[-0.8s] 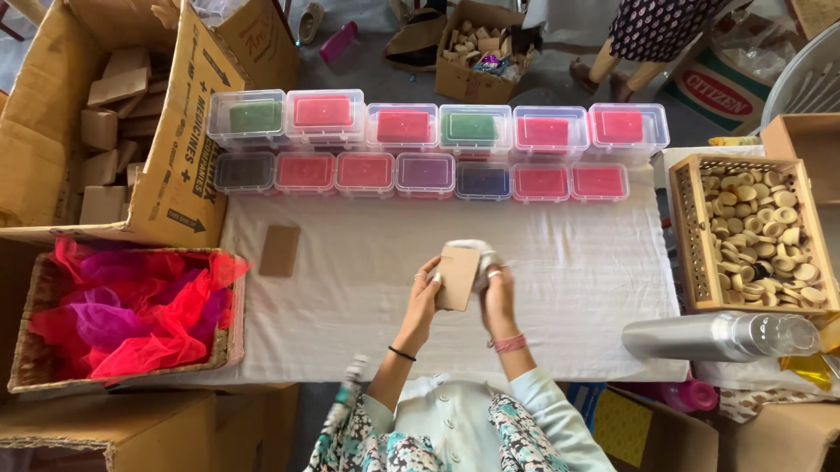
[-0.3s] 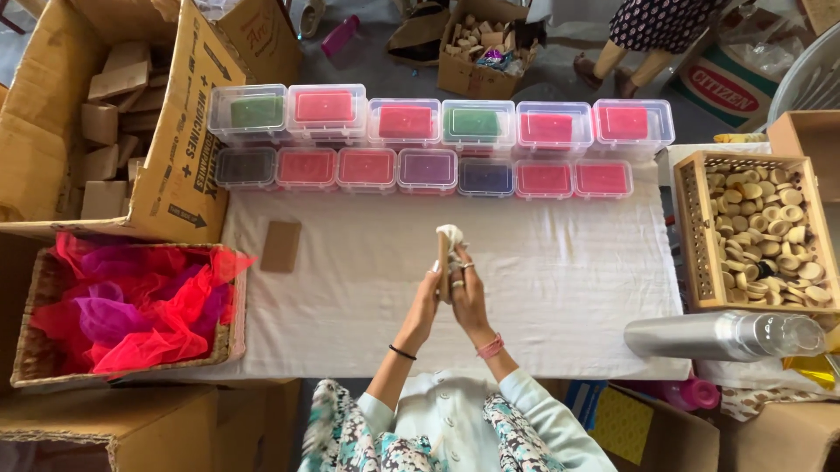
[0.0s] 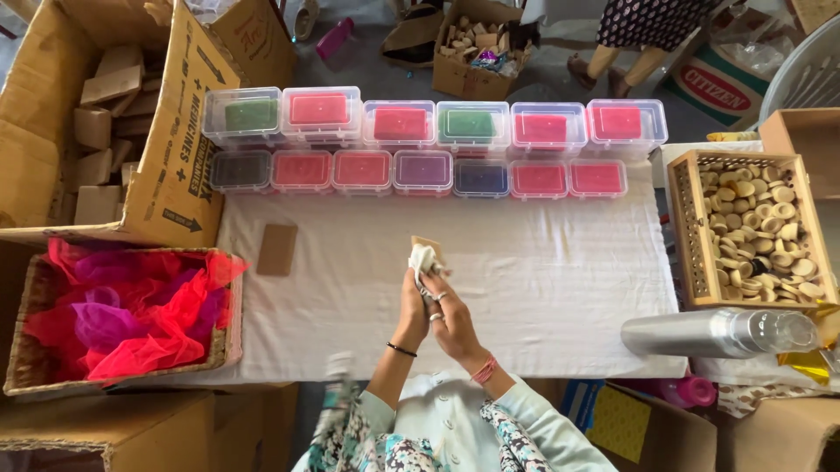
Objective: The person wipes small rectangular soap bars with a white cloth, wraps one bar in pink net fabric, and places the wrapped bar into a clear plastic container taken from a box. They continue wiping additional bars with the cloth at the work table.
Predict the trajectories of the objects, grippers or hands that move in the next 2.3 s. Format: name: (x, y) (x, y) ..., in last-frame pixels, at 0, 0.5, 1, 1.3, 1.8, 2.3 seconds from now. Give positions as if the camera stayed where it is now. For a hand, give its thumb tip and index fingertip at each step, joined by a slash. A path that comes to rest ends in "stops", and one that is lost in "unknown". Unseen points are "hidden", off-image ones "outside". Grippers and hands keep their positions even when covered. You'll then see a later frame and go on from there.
tan rectangular soap bar: (427, 262) (454, 283) (500, 262) (513, 290) stops
white cloth: (424, 264) (480, 268) (510, 273) (507, 293) stops
brown rectangular soap bar: (276, 249) (276, 249) (276, 249) (276, 249) (286, 253) (335, 298)
left hand: (414, 268)/(440, 265) (440, 275)/(452, 285) (383, 276)/(367, 271) (314, 264)/(274, 250) (301, 267)/(275, 253) (351, 313)/(319, 297)
right hand: (434, 297)/(428, 273) (483, 265)/(476, 260) (500, 282)/(508, 273) (508, 310)/(507, 298) stops

